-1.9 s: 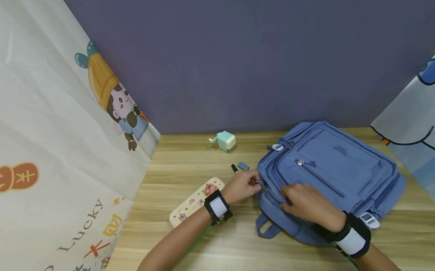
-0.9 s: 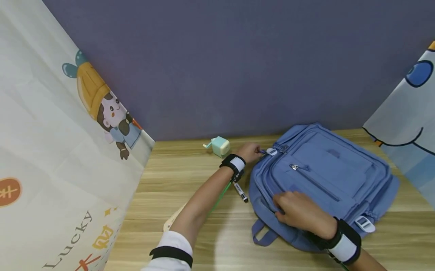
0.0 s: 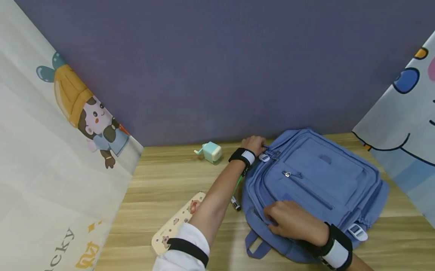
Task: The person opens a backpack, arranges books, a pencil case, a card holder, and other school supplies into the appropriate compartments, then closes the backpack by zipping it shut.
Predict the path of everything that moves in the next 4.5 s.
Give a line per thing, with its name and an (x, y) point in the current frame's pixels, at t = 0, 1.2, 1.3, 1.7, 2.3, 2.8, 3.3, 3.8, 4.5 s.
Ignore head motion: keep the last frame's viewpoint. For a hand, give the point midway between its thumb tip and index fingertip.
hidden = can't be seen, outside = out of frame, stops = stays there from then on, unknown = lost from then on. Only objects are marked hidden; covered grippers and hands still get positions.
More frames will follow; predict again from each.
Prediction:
left hand: (268, 149) (278, 155) (278, 156) (269, 163) (260, 174) (260, 181) (261, 198) (264, 199) (264, 188)
right hand: (275, 228) (286, 153) (286, 153) (286, 153) (286, 153) (286, 153) (285, 153) (266, 199) (267, 207)

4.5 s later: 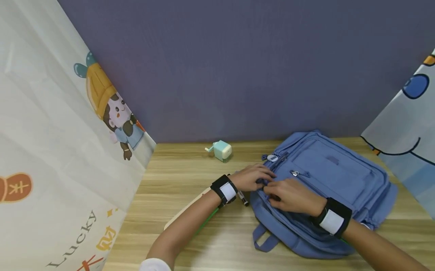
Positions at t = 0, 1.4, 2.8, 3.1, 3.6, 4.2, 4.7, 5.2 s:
left hand: (272, 184) (285, 209) (283, 206) (282, 206) (281, 206) (289, 199) (301, 186) (252, 143)
right hand: (274, 202) (295, 226) (358, 244) (364, 238) (363, 233) (328, 214) (313, 194) (327, 180)

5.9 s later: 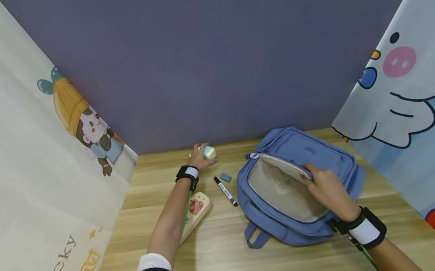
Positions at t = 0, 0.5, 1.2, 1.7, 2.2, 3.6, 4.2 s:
mint and cream pencil sharpener: (209, 153) (215, 152) (269, 182) (279, 180) (269, 176) stops
cream cartoon pencil case: (191, 217) (191, 217) (191, 217) (191, 217) (191, 217) (191, 211) (255, 191)
left hand: (214, 152) (219, 152) (278, 183) (287, 179) (267, 180) (196, 218) (260, 207)

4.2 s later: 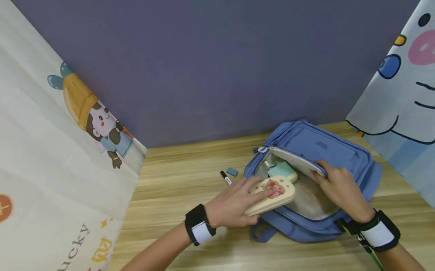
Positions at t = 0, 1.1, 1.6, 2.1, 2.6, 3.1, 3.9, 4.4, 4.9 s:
left hand: (269, 204) (324, 203) (327, 200) (325, 198) (313, 209) (287, 213) (359, 211) (357, 215) (350, 225)
right hand: (318, 167) (318, 167) (318, 170) (317, 172) (300, 175) (285, 198) (351, 178) (358, 189) (358, 198)

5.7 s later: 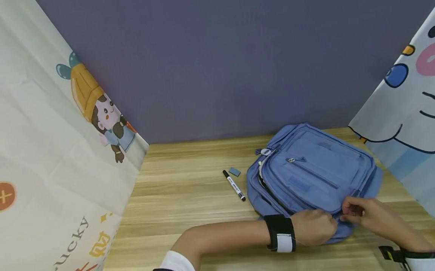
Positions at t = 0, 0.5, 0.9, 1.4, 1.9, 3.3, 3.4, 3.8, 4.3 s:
left hand: (333, 235) (331, 230) (333, 232) (316, 229) (302, 223) (261, 182) (259, 180) (258, 166) (261, 160)
right hand: (349, 217) (338, 228) (334, 225) (331, 228) (313, 223) (286, 204) stops

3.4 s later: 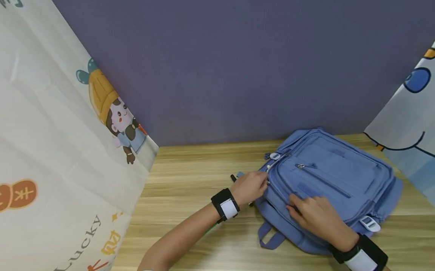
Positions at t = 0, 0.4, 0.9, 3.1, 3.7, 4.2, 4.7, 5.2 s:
left hand: (268, 185) (267, 171) (270, 165) (288, 150) (298, 156) (295, 156) (288, 159) (282, 163)
right hand: (296, 212) (296, 213) (295, 214) (299, 207) (302, 157) (300, 159) stops

